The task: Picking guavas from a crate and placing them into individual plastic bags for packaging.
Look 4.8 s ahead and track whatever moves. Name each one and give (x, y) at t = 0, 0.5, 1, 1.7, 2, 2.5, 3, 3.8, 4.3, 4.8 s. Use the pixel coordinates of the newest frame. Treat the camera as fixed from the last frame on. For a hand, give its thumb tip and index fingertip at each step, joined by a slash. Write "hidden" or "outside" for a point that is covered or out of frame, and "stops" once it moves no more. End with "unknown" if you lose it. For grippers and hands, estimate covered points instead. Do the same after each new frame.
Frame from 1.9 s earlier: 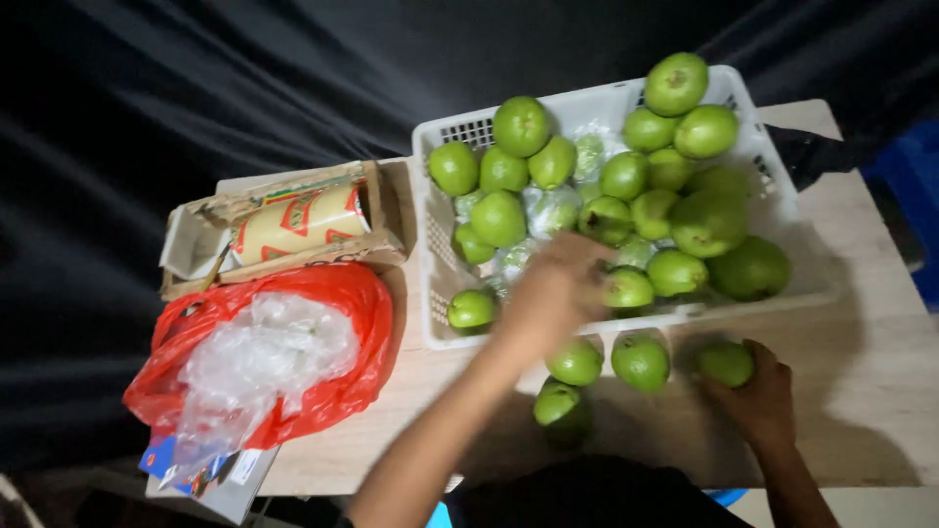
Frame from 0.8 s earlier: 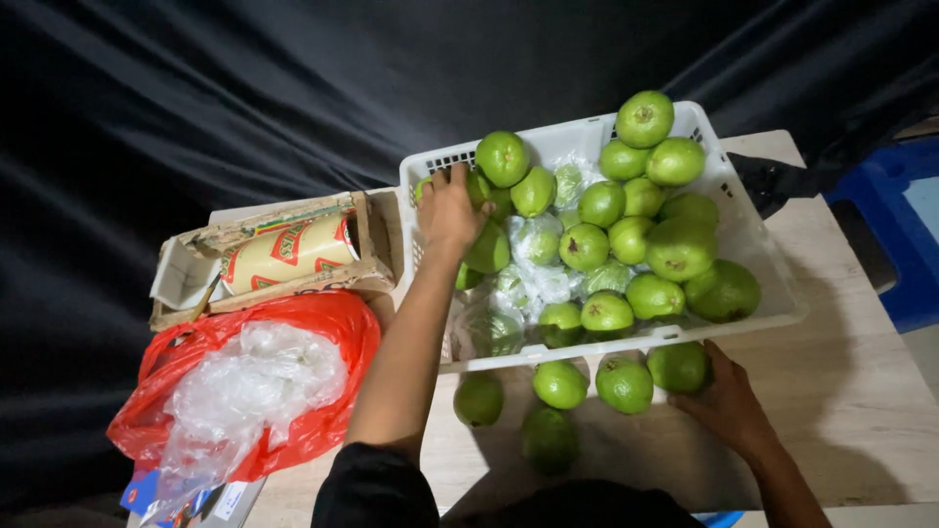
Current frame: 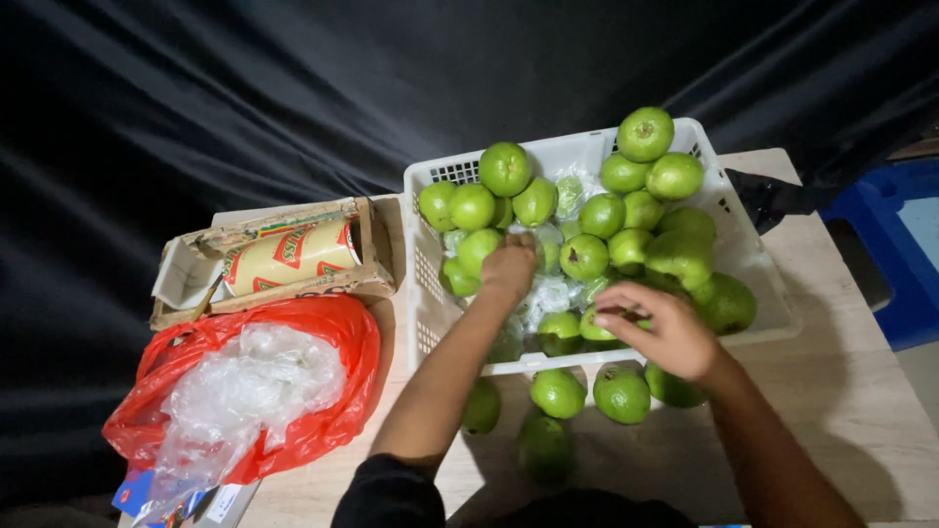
ridged green guava: (543, 254) (536, 259) (536, 289) (517, 293) (511, 301) (506, 295) (538, 292) (525, 296) (520, 301) (523, 319)
clear plastic bag: (540, 246) (534, 248) (538, 265) (522, 264) (514, 278) (513, 274) (535, 272) (524, 277) (529, 273) (528, 290)
left hand: (526, 266)/(527, 244) (532, 236)/(532, 232) (536, 207)/(544, 206) (524, 260)/(496, 239) (515, 253)/(511, 239) (498, 252)/(495, 244) (518, 247)/(512, 243) (512, 253)/(512, 246) (490, 249)/(489, 246) (517, 256)/(519, 266)
right hand: (602, 324)/(595, 305) (576, 267)/(569, 255) (562, 245)/(549, 209) (564, 221)/(565, 218) (536, 252)/(525, 232) (567, 231)/(570, 228) (545, 240)/(544, 228) (536, 242)/(537, 234) (595, 212)/(594, 213) (581, 214)/(571, 215)

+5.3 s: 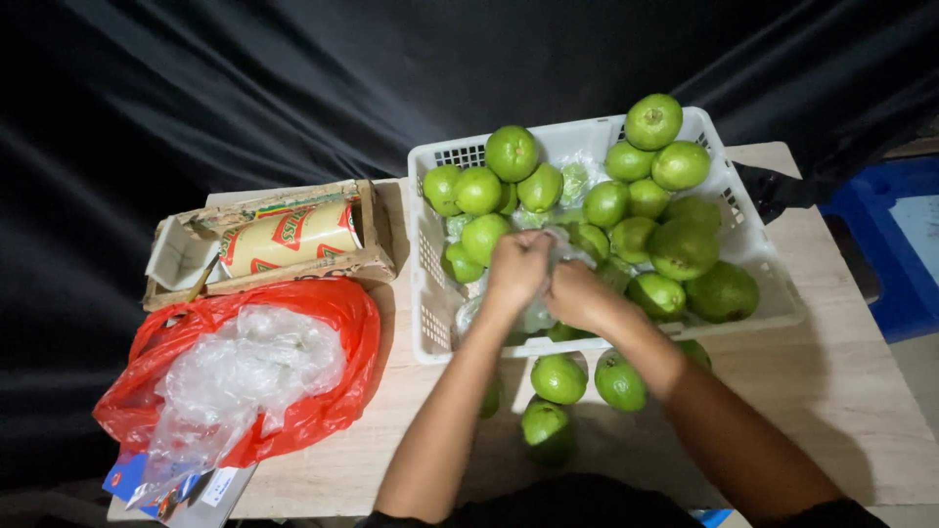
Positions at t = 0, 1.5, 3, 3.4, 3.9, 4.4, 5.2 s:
ridged green guava: (537, 311) (591, 263) (541, 323) (557, 317) (565, 284) (554, 279) (536, 274)
clear plastic bag: (540, 279) (557, 261) (515, 245) (502, 264) (483, 269) (442, 304) (288, 348)
left hand: (549, 247)/(560, 258) (529, 233)/(537, 236) (500, 290)/(494, 267) (519, 304)/(487, 264) (488, 291)/(485, 282) (437, 314)/(440, 317) (318, 362)/(291, 342)
right hand: (548, 300)/(545, 307) (607, 285)/(614, 231) (548, 357)/(552, 277) (568, 367)/(563, 264) (619, 266)/(552, 264) (596, 267)/(545, 272) (578, 256)/(537, 255)

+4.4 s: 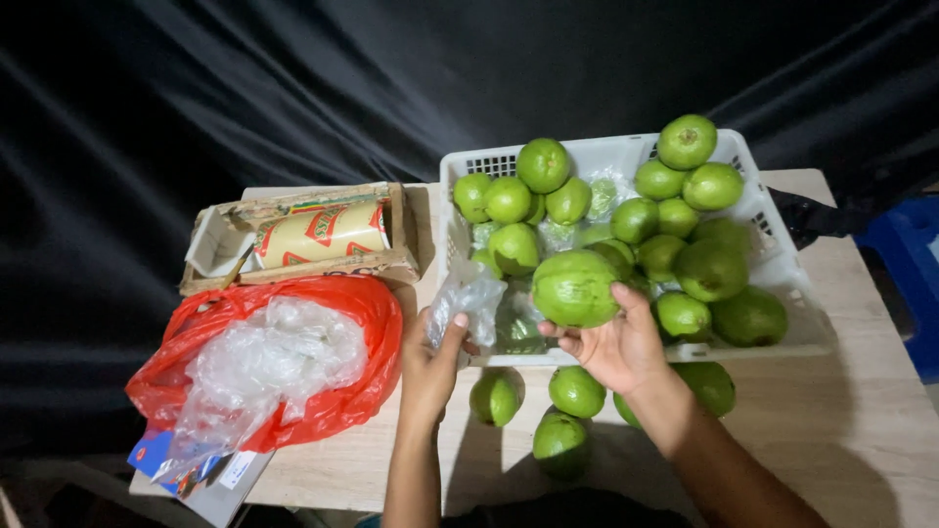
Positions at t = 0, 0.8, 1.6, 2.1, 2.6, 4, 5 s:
ridged green guava: (577, 287) (557, 283) (544, 297) (518, 320) (410, 396) (448, 393) (444, 394)
clear plastic bag: (467, 304) (311, 338) (311, 326) (307, 344) (307, 344) (307, 344) hidden
round green guava: (516, 321) (516, 321) (516, 321) (516, 321) (516, 321) (520, 334) (546, 309)
clear plastic bag: (516, 317) (516, 317) (516, 317) (516, 317) (516, 317) (508, 332) (549, 289)
left hand: (460, 314)/(462, 317) (337, 355)/(313, 333) (355, 324)/(319, 316) (546, 347)/(485, 296) (436, 417)/(394, 367) (470, 417)/(419, 371) (516, 281)/(524, 273)
right hand: (620, 279)/(568, 281) (601, 268)/(560, 264) (536, 335)/(569, 265) (516, 362)/(540, 291) (539, 324)/(551, 264) (495, 318)/(498, 328) (577, 270)/(574, 264)

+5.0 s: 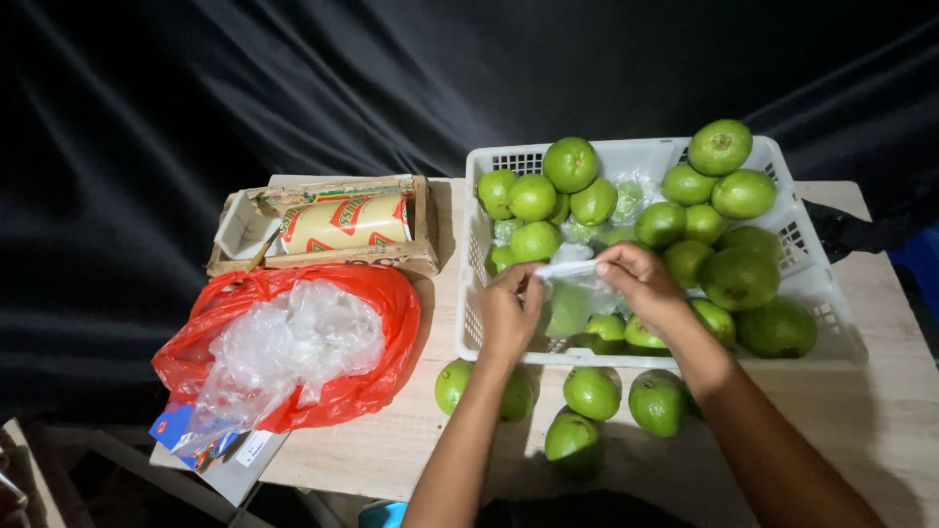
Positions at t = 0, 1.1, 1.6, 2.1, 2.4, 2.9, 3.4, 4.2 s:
round green guava: (566, 309) (572, 316) (587, 288) (597, 302) (609, 303) (593, 296) (590, 310) (453, 290)
clear plastic bag: (571, 289) (593, 259) (583, 232) (545, 253) (586, 263) (585, 276) (575, 279) (602, 308)
left hand: (539, 280)/(547, 271) (590, 236)/(596, 239) (559, 187)/(573, 159) (581, 307)/(542, 279) (611, 319)/(615, 303) (599, 332)/(576, 305) (581, 326)/(573, 283) (427, 297)/(451, 278)
right hand: (600, 272)/(598, 266) (653, 216)/(650, 197) (619, 256)/(570, 269) (620, 262)/(578, 278) (624, 264)/(585, 277) (624, 277)/(601, 276) (609, 279)/(604, 268) (642, 271)/(624, 268)

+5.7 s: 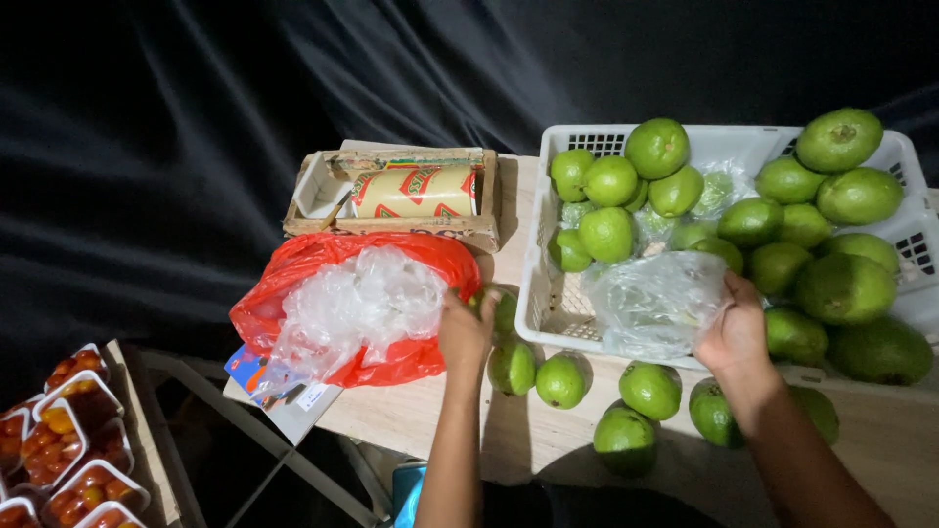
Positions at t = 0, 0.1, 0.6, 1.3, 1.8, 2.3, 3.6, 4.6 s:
small round green guava: (610, 180) (610, 180) (610, 180) (610, 180) (610, 180) (610, 180) (605, 233) (455, 368)
clear plastic bag: (656, 304) (650, 297) (643, 279) (393, 293) (390, 279) (387, 282) (393, 292) (393, 292)
plump green guava: (607, 233) (607, 233) (607, 233) (607, 233) (607, 233) (605, 233) (595, 293) (530, 451)
left hand: (492, 292)/(455, 288) (489, 272)/(459, 263) (612, 295)/(618, 267) (408, 302)/(400, 292) (405, 296)/(386, 278) (436, 285)/(396, 264) (606, 218)/(591, 217) (433, 369)/(430, 362)
right hand: (721, 269)/(698, 263) (720, 266)/(694, 262) (719, 267)/(678, 268) (704, 273)/(672, 272) (660, 266)/(658, 252) (592, 262)/(628, 218) (596, 314)/(591, 277) (546, 484)/(519, 412)

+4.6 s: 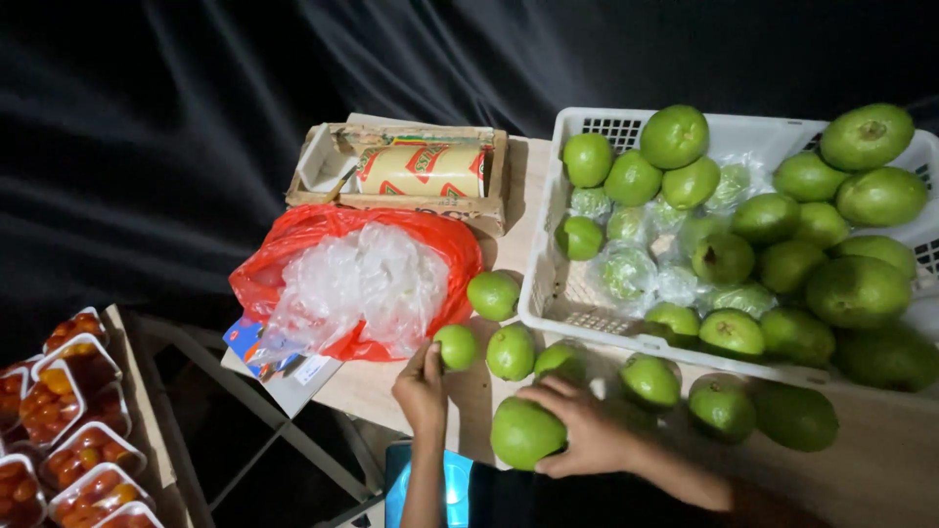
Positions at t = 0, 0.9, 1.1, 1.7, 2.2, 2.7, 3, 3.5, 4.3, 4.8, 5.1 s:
small round green guava: (455, 348) (467, 332) stops
plump green guava: (527, 433) (514, 415) (513, 413) (523, 409) (537, 415) stops
left hand: (433, 348)/(430, 340) (454, 350)/(441, 338) (457, 367)/(439, 353) (513, 407)/(491, 378) (629, 291)/(625, 271) (620, 256)/(620, 251) (604, 244)/(605, 242) (622, 246)/(615, 234) (602, 212)/(603, 222) (612, 221)/(612, 231) (616, 239)/(615, 248)
right hand: (541, 467)/(518, 394) (521, 451)/(508, 386) (524, 445)/(512, 384) (649, 297)/(656, 267) (657, 251)/(656, 249) (636, 260)/(634, 244) (674, 234)/(674, 234) (650, 247)/(653, 232) (630, 249)/(624, 246) (624, 261)/(638, 252) (623, 289)/(631, 259)

